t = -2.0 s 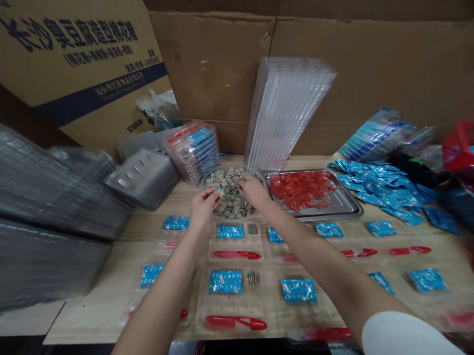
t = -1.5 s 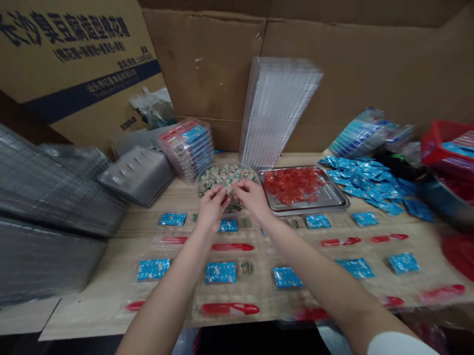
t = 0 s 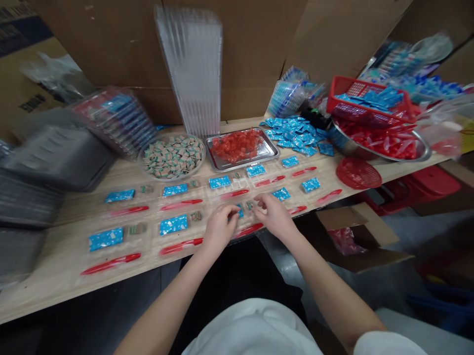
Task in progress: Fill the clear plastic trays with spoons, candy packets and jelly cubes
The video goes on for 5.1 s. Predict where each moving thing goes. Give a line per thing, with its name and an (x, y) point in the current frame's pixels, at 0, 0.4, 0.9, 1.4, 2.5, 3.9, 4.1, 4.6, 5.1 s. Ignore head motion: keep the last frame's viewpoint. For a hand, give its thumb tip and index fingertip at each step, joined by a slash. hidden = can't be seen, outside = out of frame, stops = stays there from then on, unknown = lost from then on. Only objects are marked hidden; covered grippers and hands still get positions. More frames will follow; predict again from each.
bunch of green-and-tan jelly cubes: hidden hidden hidden (175, 151) (178, 153) (175, 154) (182, 155) (215, 161) (287, 207)
left hand: (236, 215)/(241, 210) (203, 185)/(207, 181) (166, 164)/(167, 160) (177, 153)/(176, 152) (179, 154)/(177, 156) (179, 153)/(178, 154) (188, 156)/(184, 158) (215, 163)/(212, 165) (287, 209)/(278, 206)
right hand: (253, 207)/(252, 200) (244, 184)/(241, 183) (188, 159)/(183, 159) (176, 150)/(178, 149) (178, 156)/(183, 153) (177, 152)/(178, 152) (185, 154)/(183, 153) (219, 157)/(219, 154) (288, 207)/(282, 204)

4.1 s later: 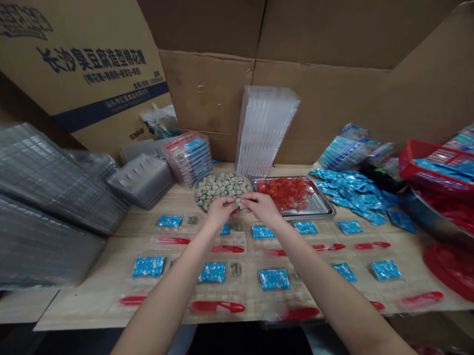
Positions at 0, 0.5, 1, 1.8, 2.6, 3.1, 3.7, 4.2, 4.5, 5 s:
bunch of green-and-tan jelly cubes: (238, 201) (274, 220) (367, 312) (371, 277) (355, 267) stops
bunch of green-and-tan jelly cubes: hidden hidden hidden hidden hidden (236, 191) (231, 193) (232, 193) (231, 195) (217, 193)
left hand: (242, 202)/(238, 202) (273, 221)/(266, 219) (370, 317)/(349, 301) (347, 285)/(352, 280) (226, 202)/(227, 198) (232, 193)/(231, 187) (231, 191)/(229, 191) (233, 193)/(231, 192) (229, 191)/(230, 193) (216, 189)/(214, 192)
right hand: (240, 200)/(238, 198) (279, 216)/(277, 211) (371, 314)/(357, 301) (373, 277)/(371, 272) (238, 199)/(235, 196) (237, 190)/(236, 194) (231, 194)/(235, 194) (236, 191)/(238, 192) (228, 193)/(233, 194) (233, 202)/(231, 203)

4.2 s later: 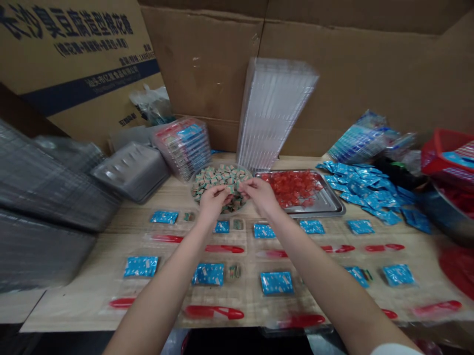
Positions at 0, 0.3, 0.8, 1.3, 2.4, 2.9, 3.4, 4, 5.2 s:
bunch of green-and-tan jelly cubes: (233, 188) (231, 191) (215, 188) (236, 192) (431, 275) (428, 274) (423, 271) (424, 270) (416, 270)
left hand: (234, 188)/(231, 187) (229, 187)/(230, 189) (215, 184)/(213, 187) (238, 189)/(234, 190) (426, 316)/(430, 305) (429, 316)/(427, 304) (429, 318)/(423, 303) (423, 314)/(419, 302) (418, 313)/(419, 302)
right hand: (237, 186)/(239, 188) (228, 189)/(234, 190) (234, 198)/(232, 198) (240, 191)/(240, 193) (442, 276)/(435, 270) (444, 276)/(435, 272) (429, 268)/(425, 266) (427, 271)/(423, 264) (424, 270)/(412, 265)

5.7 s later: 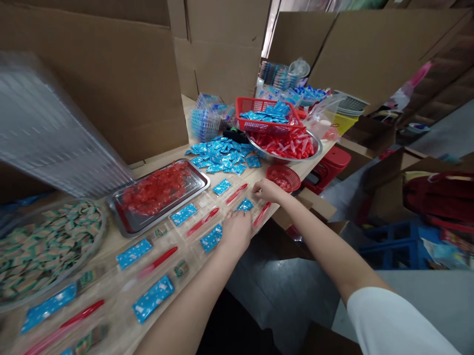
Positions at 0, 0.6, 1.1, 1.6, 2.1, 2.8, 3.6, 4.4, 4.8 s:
bunch of green-and-tan jelly cubes: hidden hidden hidden hidden hidden (40, 243) (9, 256) (15, 256) (35, 246)
left hand: (250, 227)/(250, 218) (250, 227)/(249, 218) (239, 232)/(242, 215) (17, 274)/(30, 261) (1, 261)/(9, 251) (27, 248)/(26, 246) outside (2, 259)/(5, 256) (3, 256)/(3, 251)
right hand: (255, 195)/(253, 193) (253, 193)/(252, 188) (255, 187)/(251, 184) (82, 228)/(87, 226) (52, 224)/(63, 227) (12, 253)/(33, 244) (92, 225)/(95, 223) (78, 232)/(80, 233) (19, 243)/(31, 246)

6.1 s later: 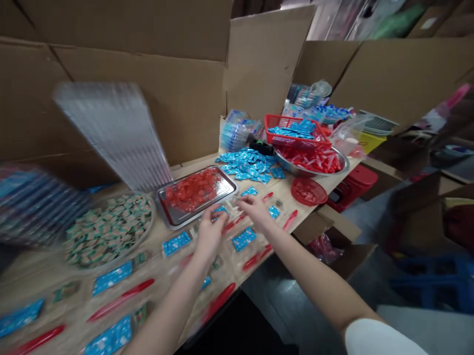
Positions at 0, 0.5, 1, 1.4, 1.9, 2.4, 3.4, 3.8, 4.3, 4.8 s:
bunch of green-and-tan jelly cubes: (234, 203) (261, 185) stops
bunch of green-and-tan jelly cubes: hidden hidden hidden hidden hidden hidden (110, 221) (116, 219) (112, 224) (88, 234)
left hand: (226, 212)/(224, 205) (257, 209)/(263, 207) (256, 208)/(260, 208) (256, 209)/(259, 209) (250, 213)/(257, 209) (95, 244)/(97, 241) (106, 220)/(106, 220) (105, 220)/(107, 219) (105, 225)/(107, 224) (87, 233)/(88, 231)
right hand: (236, 199)/(237, 201) (263, 184)/(261, 183) (262, 184)/(261, 184) (263, 183)/(262, 184) (263, 180)/(262, 182) (153, 213)/(152, 215) (106, 222)/(115, 221) (113, 218)/(116, 217) (112, 221)/(113, 221) (122, 213)/(119, 213)

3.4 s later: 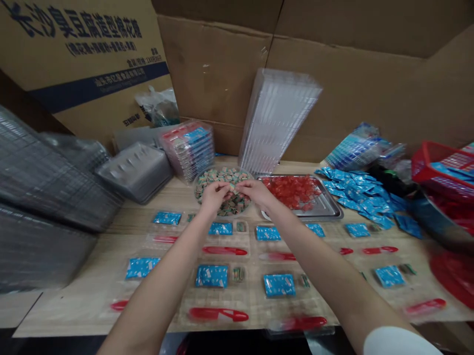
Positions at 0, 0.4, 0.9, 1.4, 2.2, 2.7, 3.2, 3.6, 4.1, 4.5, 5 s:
bunch of green-and-tan jelly cubes: (233, 187) (236, 188) (234, 190) (218, 189) (226, 194) (225, 198) (304, 226) (337, 230) (334, 230) stops
left hand: (231, 185)/(230, 184) (232, 185)/(232, 184) (234, 190)/(233, 189) (220, 189)/(217, 186) (233, 196)/(226, 192) (229, 199)/(226, 194) (309, 230)/(302, 221) (322, 239)/(327, 234) (313, 238)/(321, 232) (317, 237)/(326, 232) (227, 285)/(220, 270)
right hand: (234, 187)/(235, 189) (235, 186)/(235, 186) (234, 188)/(233, 188) (234, 183)/(231, 183) (263, 187)/(258, 188) (243, 189)/(243, 189) (309, 228)/(302, 228) (343, 230)/(341, 224) (339, 230)/(339, 225) (336, 228)/(336, 226) (364, 248)/(356, 247)

